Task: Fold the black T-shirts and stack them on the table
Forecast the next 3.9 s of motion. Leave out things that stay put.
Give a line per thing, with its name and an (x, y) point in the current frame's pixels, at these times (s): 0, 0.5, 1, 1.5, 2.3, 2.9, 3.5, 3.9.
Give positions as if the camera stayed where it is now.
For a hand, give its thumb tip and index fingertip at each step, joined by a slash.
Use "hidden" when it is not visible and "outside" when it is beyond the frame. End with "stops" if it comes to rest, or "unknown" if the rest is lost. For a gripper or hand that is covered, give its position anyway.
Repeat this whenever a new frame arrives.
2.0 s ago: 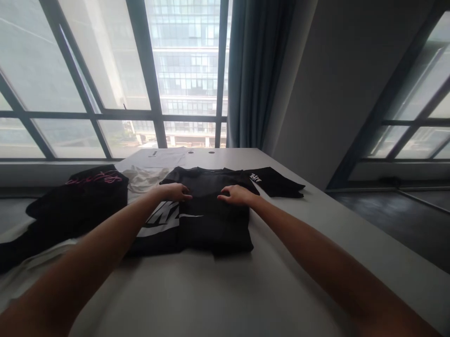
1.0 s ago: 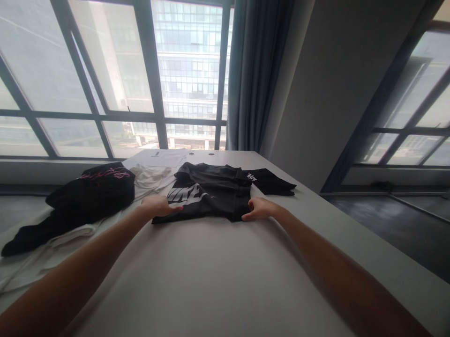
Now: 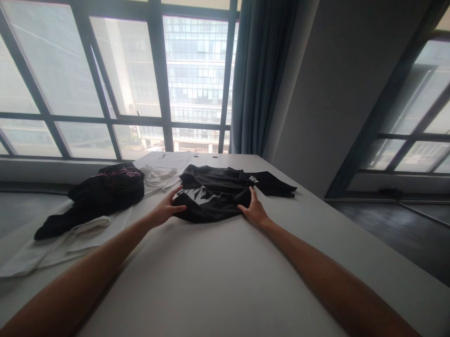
black Nike T-shirt: (214, 189) (217, 188) (219, 191) (219, 200) (220, 207) (216, 213) (212, 212) (211, 210)
left hand: (186, 207)/(182, 187) (180, 206)/(184, 201) (174, 224)/(177, 224) (191, 217)/(189, 215) (193, 231)/(193, 220) (185, 196)/(184, 191) (170, 173)/(167, 175) (165, 174)/(162, 175)
right hand: (239, 205)/(251, 186) (252, 186)/(254, 185) (269, 206)/(266, 205) (254, 210)/(256, 204) (265, 210)/(265, 205) (260, 198)/(262, 197) (246, 176)/(247, 177) (265, 169)/(269, 169)

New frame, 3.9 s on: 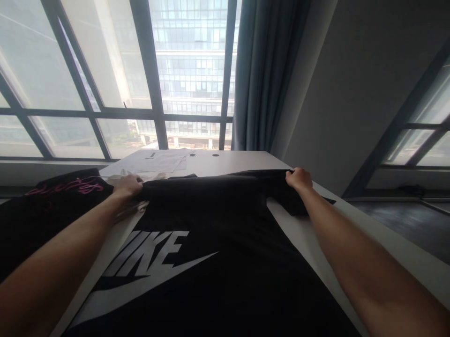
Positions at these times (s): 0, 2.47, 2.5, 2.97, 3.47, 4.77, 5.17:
black Nike T-shirt: (211, 236) (228, 234) (228, 234) (229, 238) (231, 245) (234, 238) (246, 262)
right hand: (286, 173)/(290, 173) (231, 203)/(235, 199) (231, 203)/(236, 199) (231, 204)/(235, 199) (232, 204)/(235, 199) (232, 205)/(234, 196) (233, 206)/(240, 205)

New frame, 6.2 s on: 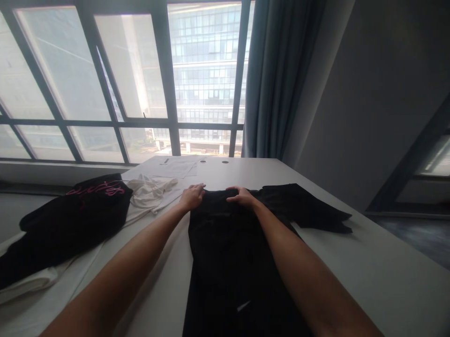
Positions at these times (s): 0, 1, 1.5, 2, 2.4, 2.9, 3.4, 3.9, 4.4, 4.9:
black Nike T-shirt: (233, 257) (231, 254) (233, 254) (232, 257) (235, 255) (229, 250) (232, 251) (233, 236) (221, 237) (231, 240)
left hand: (203, 192)/(206, 188) (203, 185)/(200, 180) (209, 190)/(202, 181) (220, 219)/(212, 201) (225, 227)/(214, 208) (219, 225)/(212, 206) (213, 214)/(208, 204) (209, 216)/(207, 204) (192, 212)/(194, 202) (199, 208)/(193, 211)
right hand: (226, 200)/(225, 190) (228, 200)/(234, 185) (234, 201)/(231, 188) (229, 201)/(228, 194) (231, 194)/(232, 191) (221, 204)/(223, 194) (208, 209)/(217, 200) (216, 194)/(223, 188) (223, 211)/(233, 203) (238, 199)/(246, 199)

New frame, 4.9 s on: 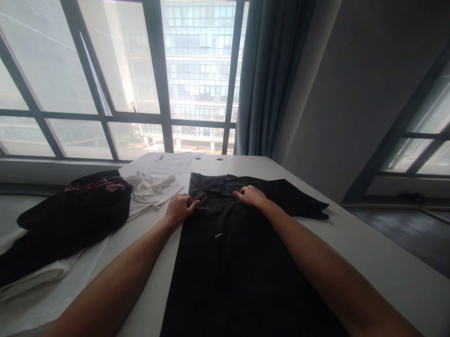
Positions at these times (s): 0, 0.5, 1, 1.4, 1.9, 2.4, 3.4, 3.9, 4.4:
black Nike T-shirt: (229, 230) (229, 233) (223, 235) (217, 234) (218, 235) (217, 244) (219, 245) (219, 243) (226, 224)
left hand: (199, 202)/(193, 206) (202, 223)/(205, 205) (202, 202)/(200, 197) (201, 201)/(197, 187) (202, 206)/(199, 196) (203, 209)/(203, 201) (207, 214)/(208, 204) stops
right hand: (235, 193)/(242, 194) (267, 185)/(269, 181) (219, 172)/(217, 170) (194, 182)/(193, 180) (228, 186)/(227, 177) (238, 191)/(235, 189) (230, 187)/(232, 183) (211, 197)/(221, 191) (218, 187)/(224, 182)

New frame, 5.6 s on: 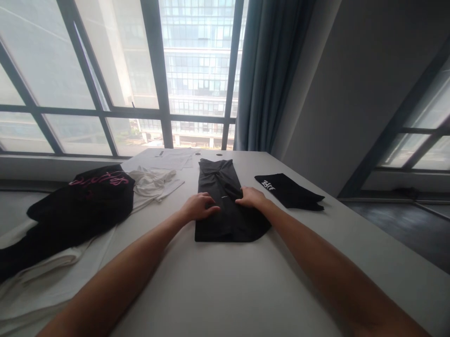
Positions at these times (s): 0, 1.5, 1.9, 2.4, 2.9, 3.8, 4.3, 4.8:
black Nike T-shirt: (222, 198) (222, 200) (224, 186) (223, 189) (224, 190) stops
left hand: (218, 210)/(215, 206) (207, 253)/(211, 239) (221, 218)/(220, 217) (206, 229)/(207, 223) (209, 234)/(201, 223) (228, 234)/(231, 214) (235, 240)/(243, 227) (225, 232)/(230, 215)
right hand: (236, 201)/(241, 191) (235, 220)/(235, 207) (235, 205)/(236, 200) (239, 205)/(237, 206) (239, 215)/(237, 199) (235, 207)/(239, 196) (248, 199)/(246, 193) (246, 199)/(245, 196)

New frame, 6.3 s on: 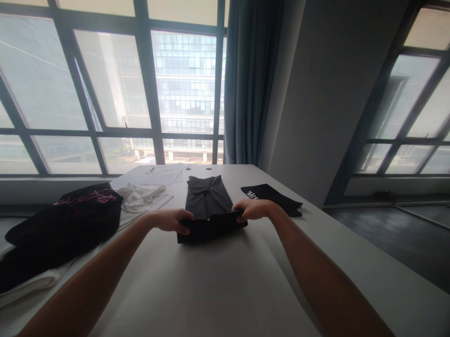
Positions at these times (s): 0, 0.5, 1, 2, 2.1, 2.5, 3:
black Nike T-shirt: (210, 208) (210, 218) (209, 218) stops
left hand: (187, 236)/(191, 230) (190, 203)/(188, 202) (185, 206)/(186, 196) (185, 245)/(191, 226) (185, 247)/(192, 228) (209, 225)/(209, 218) (205, 223)/(198, 213)
right hand: (241, 224)/(236, 221) (230, 207)/(226, 202) (228, 207)/(229, 199) (230, 213)/(225, 204) (230, 213)/(225, 204) (213, 212)/(213, 203) (214, 218)/(220, 209)

